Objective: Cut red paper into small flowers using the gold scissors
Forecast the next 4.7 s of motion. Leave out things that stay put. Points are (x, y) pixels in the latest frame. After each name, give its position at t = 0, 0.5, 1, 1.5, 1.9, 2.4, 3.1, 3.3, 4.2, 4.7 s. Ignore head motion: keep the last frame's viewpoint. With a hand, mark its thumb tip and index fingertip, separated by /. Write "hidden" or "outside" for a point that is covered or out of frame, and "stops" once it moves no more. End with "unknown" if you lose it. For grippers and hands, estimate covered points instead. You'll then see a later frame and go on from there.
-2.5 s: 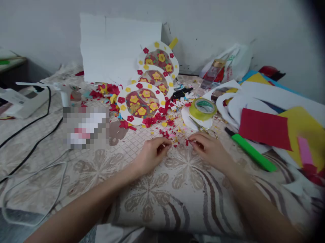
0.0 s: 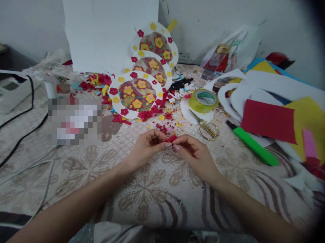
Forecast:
gold scissors: (204, 126) (204, 126) (204, 126) (204, 126) (204, 126) (204, 126) (204, 126) (204, 126) (183, 138) (183, 147)
small red paper piece: (172, 140) (174, 142) (175, 142) (173, 141) (173, 142) (172, 143) (172, 142) (171, 142) (171, 143) (166, 131)
left hand: (171, 145)/(166, 140) (172, 146)/(166, 142) (171, 144)/(167, 141) (171, 145)/(168, 147) (171, 145)/(167, 150) (170, 143)/(169, 149) (172, 145)/(169, 148) (170, 144)/(166, 149) (172, 147)/(170, 148) (162, 133)/(160, 135)
right hand: (176, 147)/(174, 145) (176, 145)/(176, 144) (173, 147)/(174, 147) (174, 145)/(175, 146) (173, 146)/(176, 148) (174, 143)/(173, 149) (173, 146)/(174, 152) (183, 138)/(182, 143) (174, 149)/(176, 149) (181, 149)/(177, 154)

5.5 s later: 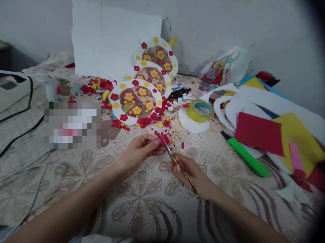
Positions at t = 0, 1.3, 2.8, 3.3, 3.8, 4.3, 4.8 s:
gold scissors: (175, 161) (174, 159) (201, 131) stops
small red paper piece: (162, 140) (159, 139) (170, 158) (170, 155) (170, 156) (170, 152) (170, 151)
left hand: (161, 142)/(158, 144) (161, 141)/(157, 143) (170, 157)/(169, 160) (168, 157)/(166, 155) (169, 161)/(169, 156) (169, 154)/(169, 154) (168, 154)/(166, 152)
right hand: (171, 166)/(175, 173) (168, 165)/(176, 174) (172, 156)/(173, 162) (176, 158)/(173, 154) (176, 158)/(172, 156) (173, 156)/(174, 156) (173, 155)/(175, 157)

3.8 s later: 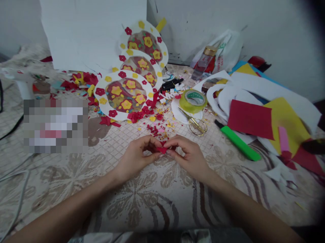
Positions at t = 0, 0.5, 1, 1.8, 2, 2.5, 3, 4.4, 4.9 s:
left hand: (162, 154)/(161, 149) (161, 148)/(161, 148) (160, 147)/(159, 145) (160, 147)/(156, 144) (160, 146)/(156, 143) (161, 147)/(156, 144) (158, 140)/(158, 145) (163, 150)/(162, 151) (164, 152)/(163, 157)
right hand: (169, 150)/(165, 149) (166, 149)/(167, 149) (165, 148)/(167, 150) (164, 148)/(168, 150) (166, 144)/(165, 145) (164, 146)/(164, 154) (165, 146)/(167, 151) (167, 148)/(166, 149) (166, 149)/(165, 150)

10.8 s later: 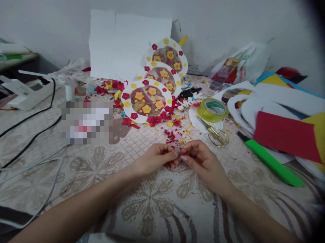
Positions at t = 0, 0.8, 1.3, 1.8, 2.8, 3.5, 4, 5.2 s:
left hand: (182, 153)/(178, 161) (181, 152)/(180, 159) (181, 157)/(179, 159) (182, 158)/(181, 160) (182, 157)/(180, 162) (183, 158)/(181, 162) (184, 162)/(181, 163) (183, 155)/(181, 160)

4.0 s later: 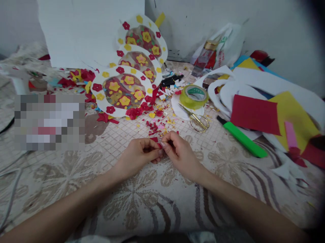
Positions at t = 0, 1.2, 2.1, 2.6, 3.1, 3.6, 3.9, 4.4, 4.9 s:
left hand: (165, 153)/(163, 153) (163, 146)/(161, 151) (163, 146)/(162, 152) stops

